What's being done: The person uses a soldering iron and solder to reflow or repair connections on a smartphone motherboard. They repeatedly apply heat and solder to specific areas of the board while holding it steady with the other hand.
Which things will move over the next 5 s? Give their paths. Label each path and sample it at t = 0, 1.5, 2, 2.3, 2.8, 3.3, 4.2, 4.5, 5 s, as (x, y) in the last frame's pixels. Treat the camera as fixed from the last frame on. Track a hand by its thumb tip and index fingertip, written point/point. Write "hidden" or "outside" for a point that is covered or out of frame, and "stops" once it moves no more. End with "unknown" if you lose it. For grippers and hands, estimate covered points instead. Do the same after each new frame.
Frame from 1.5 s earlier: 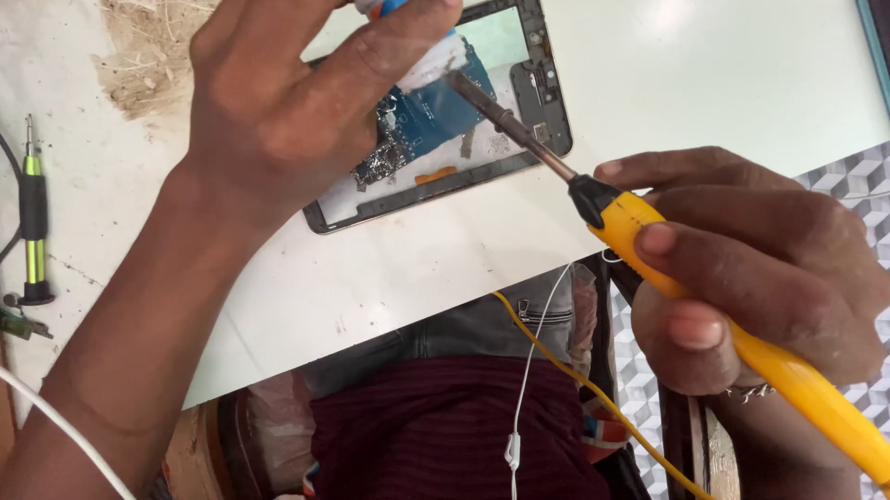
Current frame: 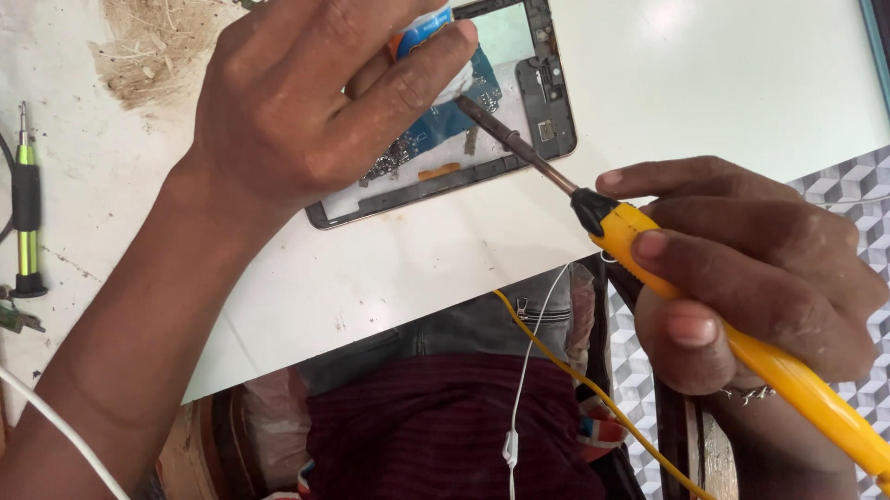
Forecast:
yellow soldering iron: (645, 246) (638, 274) (655, 317) (619, 322) (585, 292) (570, 312) (635, 265) (649, 248) (679, 233)
small white solder paste jar with blue label: (432, 56) (417, 49) (424, 76) (431, 88) (444, 85) (442, 85) (431, 69) (431, 77) (430, 70)
left hand: (393, 28)/(457, 27) (379, 58)/(430, 26) (331, 61)/(412, 24) (373, 54)/(425, 31) (398, 59)/(440, 34) (398, 60)/(451, 31) (394, 71)/(450, 49) (388, 60)/(452, 40) (382, 58)/(440, 45)
right hand: (671, 313)/(663, 250) (682, 365)/(667, 284) (673, 405)/(669, 333) (630, 428)/(618, 339) (552, 375)/(570, 317) (554, 407)/(563, 336) (660, 351)/(652, 260) (674, 272)/(686, 240) (698, 256)/(707, 251)

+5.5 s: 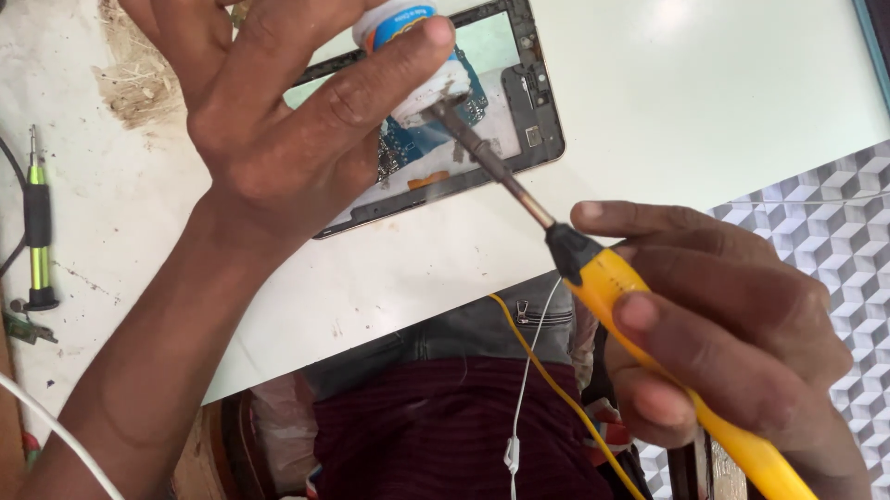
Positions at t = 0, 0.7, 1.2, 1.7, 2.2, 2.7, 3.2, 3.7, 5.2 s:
yellow soldering iron: (613, 286) (610, 288) (618, 279) (617, 268) (622, 263) (630, 252) (614, 255) (623, 254) (624, 230)
small white solder paste jar with blue label: (414, 60) (413, 44) (414, 36) (411, 31) (406, 39) (409, 35) (422, 37) (419, 38) (355, 33)
left hand: (365, 78)/(435, 51) (361, 81)/(419, 55) (348, 62)/(414, 46) (337, 59)/(410, 43) (350, 36)/(412, 27) (342, 58)/(412, 43) (341, 56)/(412, 43) (353, 52)/(413, 37) (306, 66)/outside
right hand: (647, 399)/(635, 304) (636, 398)/(623, 309) (652, 400)/(643, 301) (638, 381)/(645, 287) (635, 347)/(659, 283) (652, 350)/(650, 244) (647, 353)/(628, 274) (663, 353)/(651, 275) (654, 266)/(635, 213)

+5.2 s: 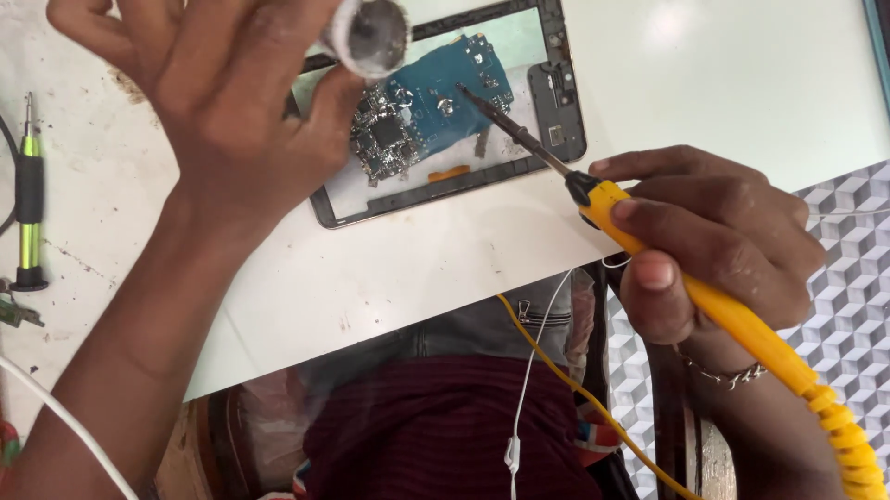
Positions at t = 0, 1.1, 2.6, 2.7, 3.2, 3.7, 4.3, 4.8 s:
yellow soldering iron: (626, 226) (676, 221) (664, 216) (678, 210) (666, 203) (681, 210) (690, 203) (678, 202)
small white solder paste jar with blue label: (366, 32) (192, 119) (163, 118) stops
blue phone motherboard: (430, 110) (430, 110) (393, 139) (393, 138) (389, 138) (393, 143) stops
left hand: (316, 61)/outside (221, 158)/(139, 87) (347, 228)/(246, 67) (348, 228)/(242, 67) (345, 220)/(237, 62) (331, 209)/(232, 60) (332, 214)/(246, 67) (332, 214)/(252, 70)
right hand: (656, 258)/(633, 211) (763, 246)/(710, 211) (764, 219)/(704, 206) (779, 214)/(714, 196) (759, 202)/(695, 204) (789, 206)/(716, 211) (796, 198)/(720, 204) (788, 191)/(708, 206)

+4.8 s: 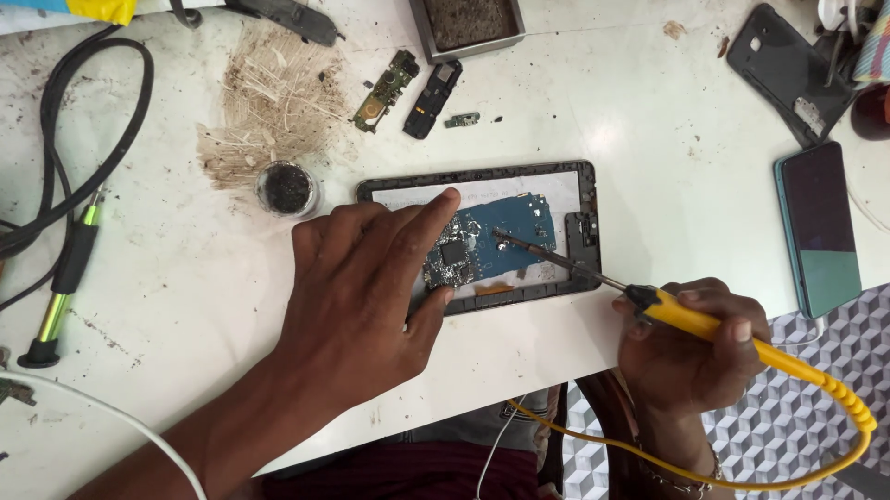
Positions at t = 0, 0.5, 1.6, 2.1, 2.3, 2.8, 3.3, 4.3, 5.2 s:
yellow soldering iron: (676, 314) (688, 312) (674, 316) (665, 305) (668, 301) (671, 304) (684, 309) (691, 330) (713, 327)
right hand: (746, 324)/(692, 319) (764, 321)/(707, 318) (748, 334)/(691, 317) (735, 316)/(686, 310) (731, 305)/(681, 306) (744, 312)/(686, 308) (765, 320)/(705, 311) (771, 358)/(720, 329) (794, 340)/(725, 322)

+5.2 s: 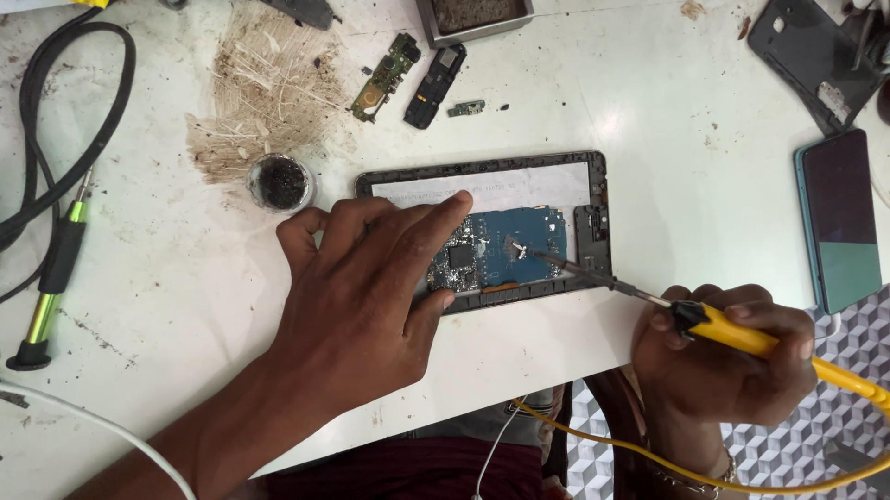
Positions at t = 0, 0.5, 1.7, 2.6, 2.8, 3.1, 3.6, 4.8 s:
yellow soldering iron: (723, 329) (715, 323) (680, 295) (677, 318) (693, 328) (692, 326) (693, 325) (688, 342)
blue phone motherboard: (495, 250) (498, 251) (493, 247) (497, 251) (497, 252) (496, 254) (496, 256) (519, 271)
left hand: (444, 303)/(460, 200) (447, 303)/(459, 199) (439, 298)/(455, 197) (445, 300)/(456, 197) (444, 303)/(455, 200) (444, 304)/(453, 202) (443, 300)/(454, 200) (456, 320)/(466, 207)
right hand: (808, 344)/(736, 324) (799, 333)/(738, 325) (750, 292)/(691, 299) (761, 324)/(703, 317) (786, 347)/(722, 327) (780, 339)/(717, 333) (781, 336)/(716, 331) (761, 351)/(699, 330)

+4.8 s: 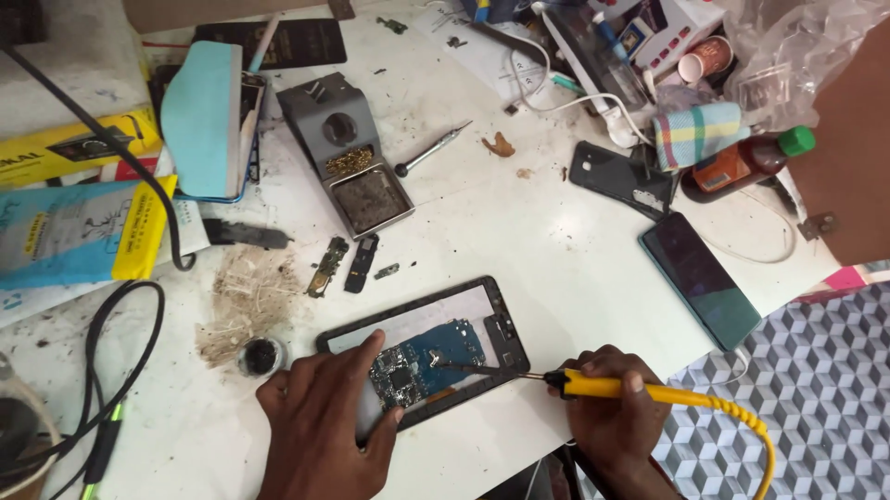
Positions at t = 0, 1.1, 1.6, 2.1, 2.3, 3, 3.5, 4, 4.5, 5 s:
yellow soldering iron: (588, 386) (587, 359) (584, 356) (580, 354) (582, 355) (595, 348) (586, 347) (582, 358) (587, 361) (595, 360)
left hand: (395, 417)/(373, 328) (381, 412)/(354, 328) (371, 408)/(356, 324) (370, 408)/(357, 324) (371, 406)/(356, 323) (373, 399)/(356, 319) (382, 395)/(358, 343) (411, 416)/(359, 345) (406, 411)/(362, 343) (397, 417)/(355, 350)
right hand: (637, 377)/(596, 374) (650, 361)/(595, 359) (649, 351)/(594, 354) (643, 348)/(591, 352) (645, 347)/(594, 352) (656, 343)/(606, 345) (650, 342)/(600, 347) (651, 348)/(595, 359) (655, 354)/(599, 363) (661, 358)/(608, 356)

